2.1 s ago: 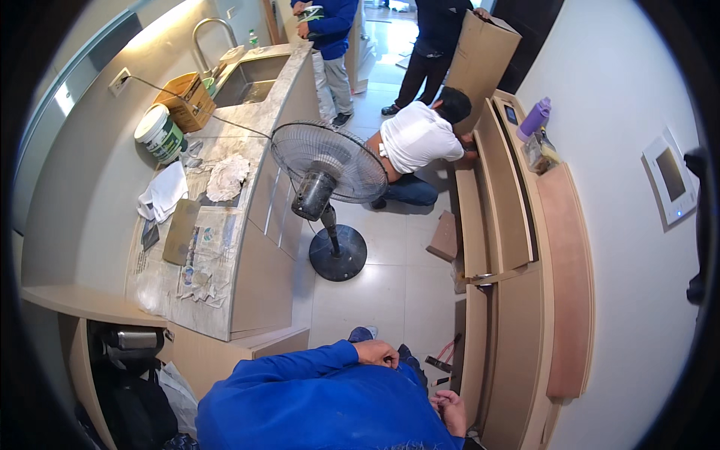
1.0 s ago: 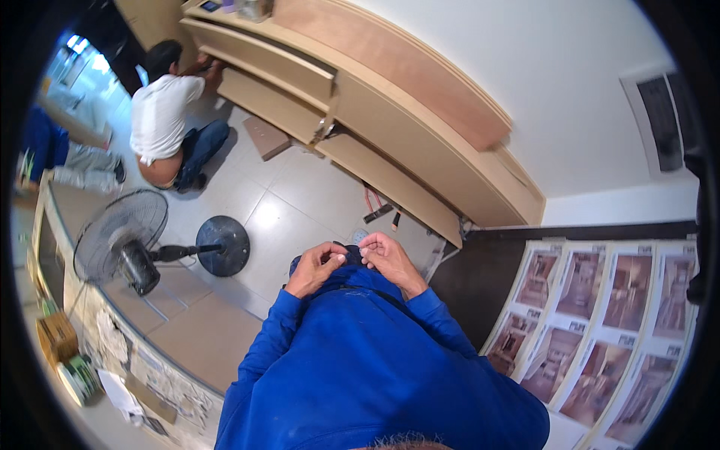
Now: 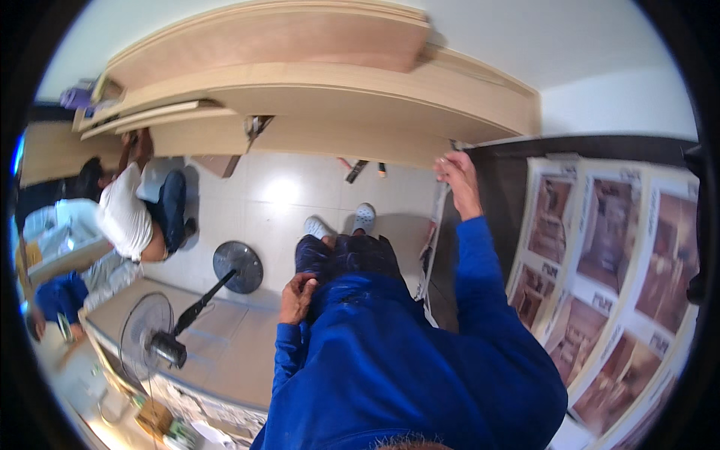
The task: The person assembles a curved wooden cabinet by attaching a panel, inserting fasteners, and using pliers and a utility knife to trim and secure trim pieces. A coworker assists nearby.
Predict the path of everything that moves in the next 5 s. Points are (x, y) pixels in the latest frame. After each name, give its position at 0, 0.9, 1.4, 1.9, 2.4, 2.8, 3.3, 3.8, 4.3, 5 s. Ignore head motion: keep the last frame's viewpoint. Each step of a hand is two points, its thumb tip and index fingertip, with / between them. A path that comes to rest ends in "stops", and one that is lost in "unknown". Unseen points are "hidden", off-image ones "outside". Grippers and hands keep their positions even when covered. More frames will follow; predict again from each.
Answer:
red-handled pliers: (344, 163) (344, 163) (344, 163) (344, 163) (337, 147) (331, 157) (325, 162) (328, 176) (297, 192) (281, 202)
small metal hand plane: (357, 171) (357, 171) (357, 171) (357, 171) (357, 171) (357, 171) (357, 167) (343, 174) (309, 197) (294, 206)
left hand: (314, 279)/(313, 279) (316, 209)/(308, 205) (310, 213)/(305, 211) (332, 164)/(341, 177) (324, 171)/(328, 167) (328, 153)/(329, 155) (328, 155)/(323, 163) (334, 163)/(337, 167) (308, 206)/(298, 198) (297, 214)/(282, 209)
right hand: (442, 160)/(444, 156) (378, 182)/(378, 188) (356, 169)/(374, 171) (350, 178)/(349, 173) (350, 149)/(351, 144) (341, 164)/(344, 159) (349, 170)/(369, 167) (336, 182)/(346, 169) (408, 170)/(420, 166) (410, 152)/(416, 144)

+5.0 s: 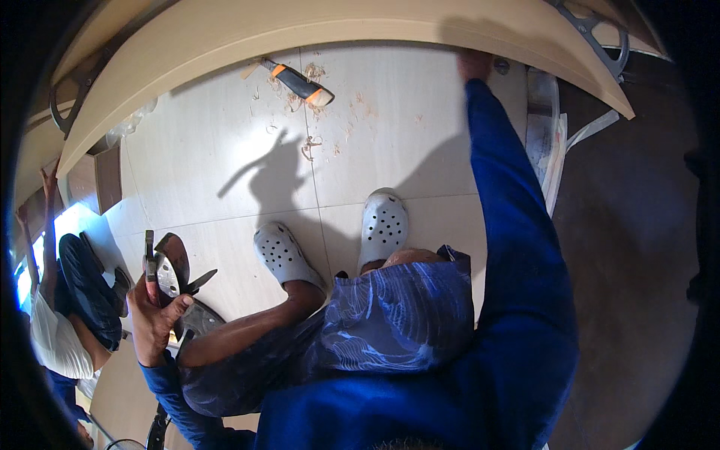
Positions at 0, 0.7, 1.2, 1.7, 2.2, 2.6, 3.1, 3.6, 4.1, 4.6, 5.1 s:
red-handled pliers: (151, 276) (151, 243) (148, 252) (161, 210) (172, 182) (179, 147) (196, 138) (142, 205) (110, 352) stops
small metal hand plane: (177, 281) (171, 255) (165, 266) (201, 182) (318, 67) (351, 50) (354, 49) (342, 64) (333, 73) stops
left hand: (194, 300)/(168, 279) (190, 269)/(169, 247) (186, 269)/(163, 251) (201, 148)/(210, 157) (219, 96)/(239, 127) (216, 91)/(249, 107) (237, 96)/(254, 117) (274, 110)/(280, 108) (276, 117)/(289, 116) (280, 123)/(303, 123) (195, 115)/(232, 93)
right hand: (456, 47)/(466, 31) (456, 127)/(479, 117) (323, 224)/(302, 218) (227, 158)/(235, 138) (327, 90)/(343, 52) (368, 68)/(375, 34) (369, 67)/(378, 37) (341, 76)/(344, 46) (280, 143)/(275, 125) (291, 136)/(288, 127) (374, 79)/(354, 69)

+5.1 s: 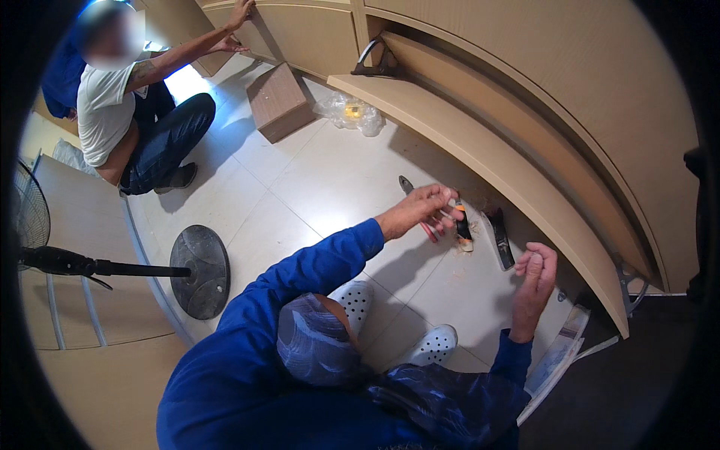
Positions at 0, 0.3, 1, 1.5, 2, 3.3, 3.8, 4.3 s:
long wooden flip-down cabinet door: (512, 169) (515, 167) (510, 167) (505, 154) (510, 155) (519, 139) (524, 145) (524, 158)
left hand: (448, 191)/(455, 199) (466, 148)/(476, 169) (469, 144)/(479, 168) (488, 116)/(490, 147) (501, 101)/(501, 130) (519, 74)/(519, 101) (513, 84)/(514, 106) (497, 105)/(497, 133)
right hand: (538, 255)/(531, 246) (585, 273)/(575, 266) (591, 272)/(582, 268) (612, 254)/(603, 248) (624, 240)/(616, 232) (633, 208)/(630, 203) (619, 210)/(622, 210) (602, 236)/(606, 235)

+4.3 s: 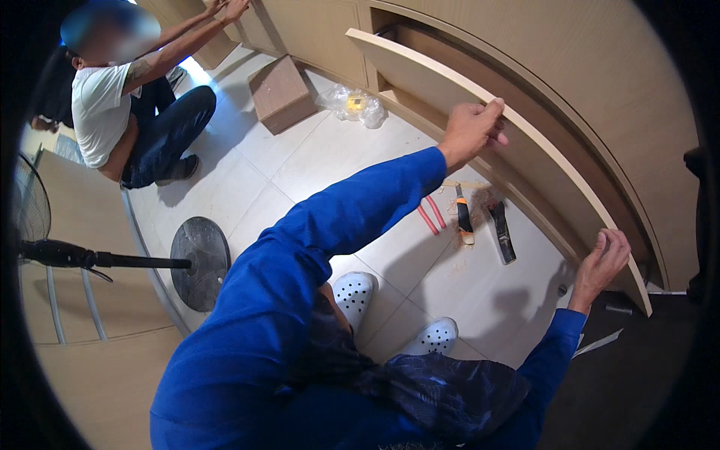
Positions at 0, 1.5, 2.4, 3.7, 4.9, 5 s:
long wooden flip-down cabinet door: (526, 152) (537, 156) (494, 119) (503, 118) (523, 135) (523, 135)
left hand: (500, 98)/(500, 126) (372, 113)/(369, 124) (335, 243)/(338, 248) (330, 241)/(335, 246) (325, 243)/(329, 250) (324, 242)/(328, 249)
right hand: (604, 232)/(608, 231) (633, 221)/(624, 207) (565, 152)/(580, 152) (572, 143)/(584, 142) (602, 210)/(600, 224) (605, 210)/(602, 224)

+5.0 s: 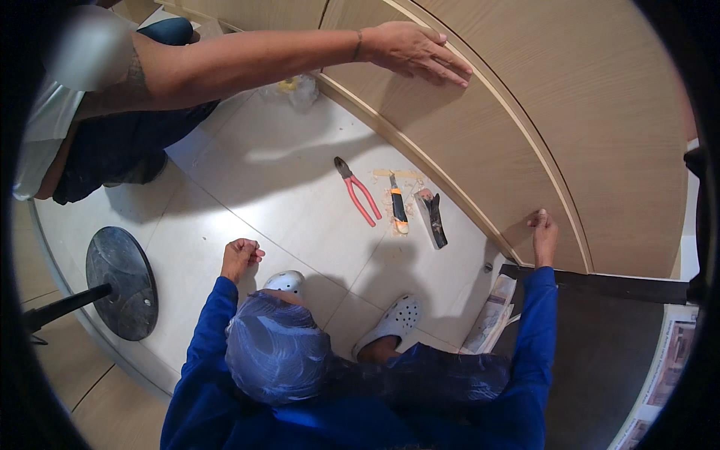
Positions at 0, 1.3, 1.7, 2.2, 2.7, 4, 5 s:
long wooden flip-down cabinet door: (472, 129) (472, 129) (474, 142) (474, 152) stops
right hand: (540, 204)/(534, 214) (554, 212)/(542, 220) (556, 213)/(544, 219) (538, 221)/(527, 229) (496, 226)/(491, 234) (477, 234)/(474, 234) (476, 227)/(472, 228)

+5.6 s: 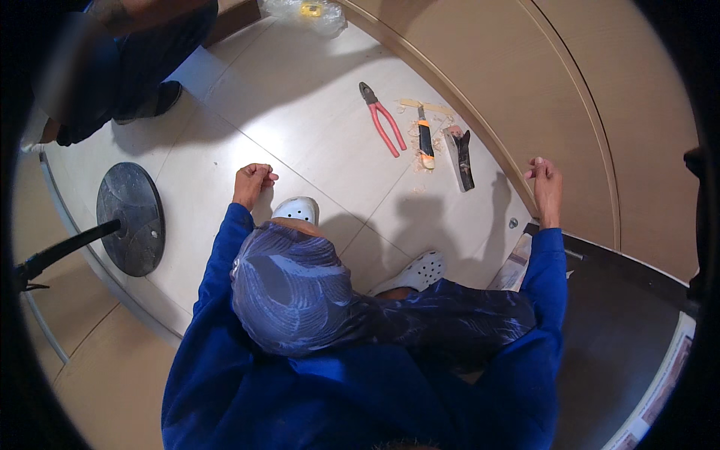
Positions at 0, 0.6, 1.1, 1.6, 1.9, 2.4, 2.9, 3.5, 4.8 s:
left hand: (265, 165)/(270, 169) (266, 166)/(271, 171) (266, 166)/(271, 171) (266, 167)/(270, 171) (267, 167)/(272, 172) (268, 168)/(274, 172) (276, 168)/(281, 172) (279, 164)/(280, 171) (380, 145)/(354, 141)
right hand: (538, 156)/(530, 162) (553, 151)/(544, 156) (553, 147)/(544, 152) (554, 91)/(565, 67) (549, 88)/(563, 55) (549, 87)/(559, 56) (548, 63)/(555, 47) (524, 128)/(525, 123) (469, 161)/(472, 152)

